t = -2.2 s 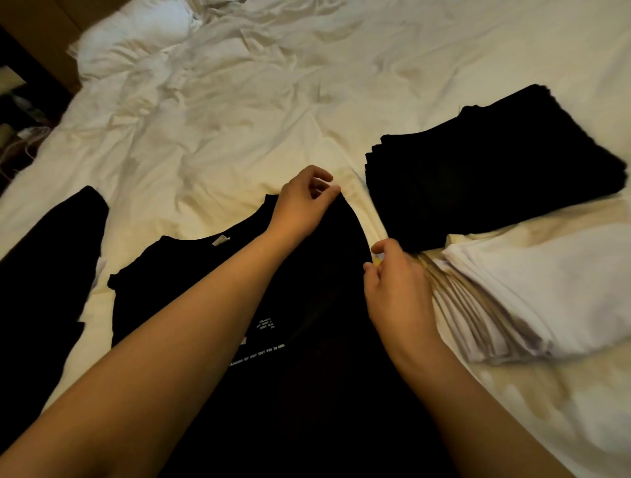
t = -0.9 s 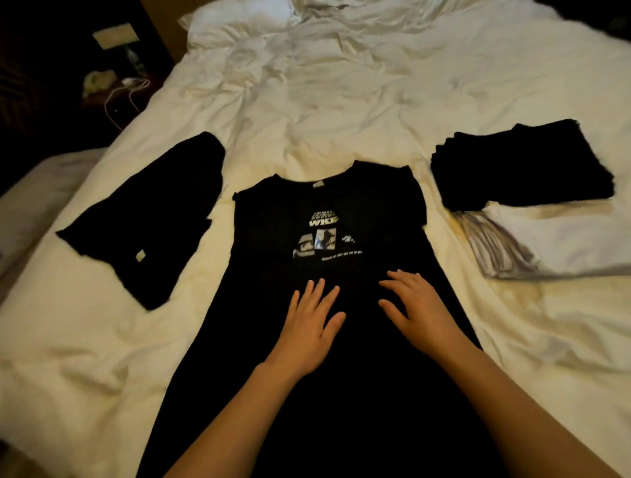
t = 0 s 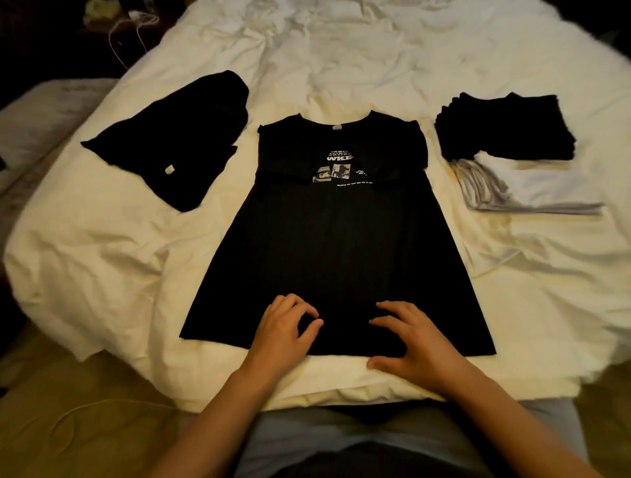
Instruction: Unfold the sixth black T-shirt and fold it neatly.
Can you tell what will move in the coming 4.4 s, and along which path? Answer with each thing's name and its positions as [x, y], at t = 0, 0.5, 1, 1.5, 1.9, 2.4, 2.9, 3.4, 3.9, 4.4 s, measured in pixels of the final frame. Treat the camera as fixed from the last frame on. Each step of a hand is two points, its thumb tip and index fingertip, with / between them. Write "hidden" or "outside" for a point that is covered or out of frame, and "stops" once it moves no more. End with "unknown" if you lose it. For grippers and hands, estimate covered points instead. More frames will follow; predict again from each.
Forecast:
black T-shirt with white chest print: [341, 232] [341, 232] [340, 230] [340, 230] [339, 230] [341, 222] [336, 206] [340, 198] [344, 196] [346, 192]
left hand: [323, 318]/[318, 317] [326, 355]/[321, 325] [315, 353]/[317, 329] [280, 328]/[284, 314] [268, 318]/[272, 304] [272, 261]/[251, 263] [286, 197]/[267, 209] [300, 152]/[284, 160] [304, 118]/[288, 125] [305, 119]/[293, 112]
right hand: [369, 361]/[366, 319] [373, 358]/[369, 336] [382, 339]/[379, 336] [388, 314]/[386, 312] [385, 340]/[390, 311] [410, 273]/[407, 266] [401, 207]/[412, 218] [392, 155]/[402, 165] [385, 124]/[398, 128] [392, 129]/[395, 116]

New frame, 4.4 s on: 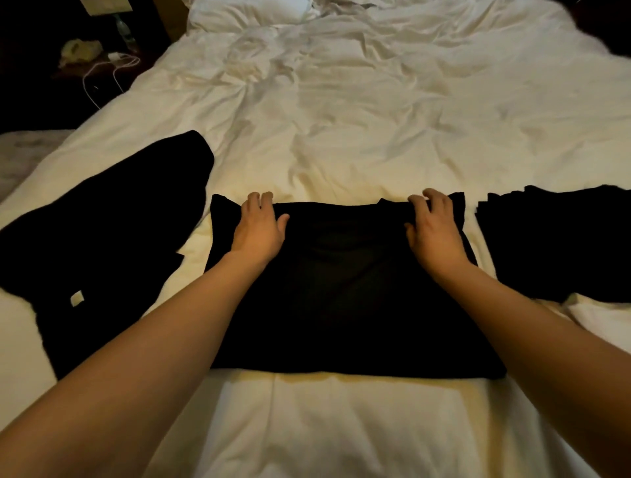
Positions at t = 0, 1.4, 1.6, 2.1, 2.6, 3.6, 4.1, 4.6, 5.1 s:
black T-shirt with white chest print: [347, 288] [338, 347] [343, 385] [349, 451] [352, 455] [355, 416] [377, 434] [381, 438] [383, 429]
left hand: [284, 213]/[267, 199] [225, 464]/[231, 440] outside outside outside [504, 363]/[491, 340] [499, 333]/[472, 325] [509, 326]/[495, 324] [521, 329]/[487, 290]
right hand: [413, 226]/[416, 206] [440, 477]/[436, 462] outside outside outside outside outside outside outside

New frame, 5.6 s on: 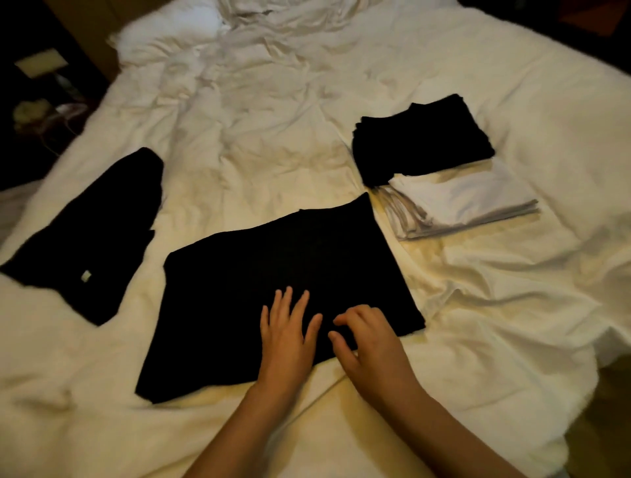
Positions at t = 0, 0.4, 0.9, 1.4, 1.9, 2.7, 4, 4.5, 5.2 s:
black T-shirt with white chest print: [281, 291] [281, 291] [266, 287] [269, 296] [271, 301] [266, 293] [276, 287] [266, 315] [278, 302]
left hand: [319, 313]/[306, 288] [208, 357]/[208, 351] [153, 379]/[149, 387] [143, 380]/[138, 385] [141, 382]/[142, 408] [137, 383]/[132, 385] [201, 382]/[206, 365] [187, 412]/[184, 408] [208, 305]/[189, 316]
right hand: [331, 331]/[334, 326] [243, 331]/[250, 316] [177, 287]/[192, 270] [174, 256]/[187, 248] [182, 252]/[195, 254] [171, 261]/[179, 240] [352, 343]/[344, 328] [346, 378]/[346, 365] [329, 285]/[336, 290]

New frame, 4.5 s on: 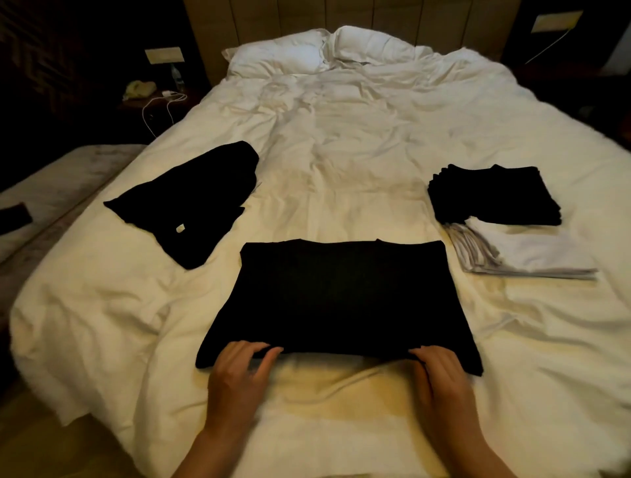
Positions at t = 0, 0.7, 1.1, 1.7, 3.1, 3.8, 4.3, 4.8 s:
black T-shirt with white chest print: [342, 299] [344, 291] [343, 282] [344, 278] [344, 281] [329, 277] [301, 279] [285, 280]
left hand: [277, 351]/[269, 349] [296, 276]/[278, 281] [297, 251]/[285, 256] [338, 256]/[340, 251] [389, 286]/[386, 272] [378, 264]/[376, 266] [289, 263]/[286, 261] [252, 267]/[248, 275]
right hand: [418, 361]/[413, 354] [402, 288]/[408, 294] [392, 249]/[397, 255] [345, 264]/[348, 252] [433, 286]/[439, 287] [409, 289]/[399, 278] [361, 293]/[361, 281] [324, 278]/[329, 276]

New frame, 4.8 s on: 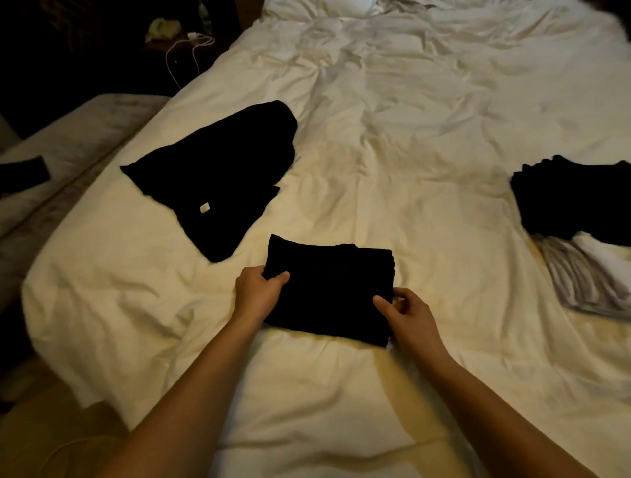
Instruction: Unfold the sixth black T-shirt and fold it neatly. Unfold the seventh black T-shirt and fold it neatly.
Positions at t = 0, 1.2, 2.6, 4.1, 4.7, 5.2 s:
black T-shirt with white chest print: [328, 291] [443, 247] [561, 213] [571, 195] stops
left hand: [289, 271]/[282, 277] [459, 240]/[454, 237] outside [403, 188]/[387, 157] [235, 248]/[224, 229] [218, 255]/[216, 247]
right hand: [379, 296]/[382, 291] [573, 247]/[574, 229] outside [414, 193]/[419, 165] [260, 252]/[265, 226] [239, 260]/[236, 229]

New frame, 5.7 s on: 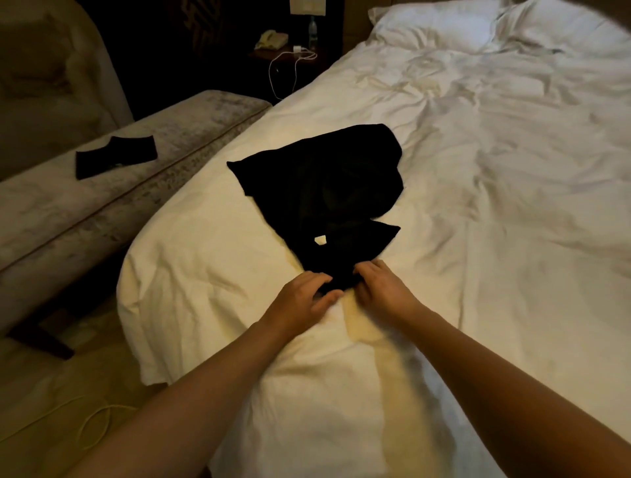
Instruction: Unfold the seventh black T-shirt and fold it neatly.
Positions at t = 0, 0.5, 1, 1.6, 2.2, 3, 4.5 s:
black T-shirt with white tag: [323, 195] [359, 226] [376, 243] [377, 247] [379, 243] [385, 265] [386, 246]
left hand: [337, 289]/[328, 279] [418, 309]/[404, 279] [462, 356]/[458, 361] [530, 400]/[517, 394] [475, 340]/[484, 345] [396, 289]/[399, 281] [409, 273]/[414, 268]
right hand: [360, 285]/[355, 281] [499, 346]/[485, 342] [498, 434]/[486, 414] [520, 374]/[510, 391] [555, 361]/[542, 398] [406, 263]/[402, 275] [569, 244]/[570, 277]

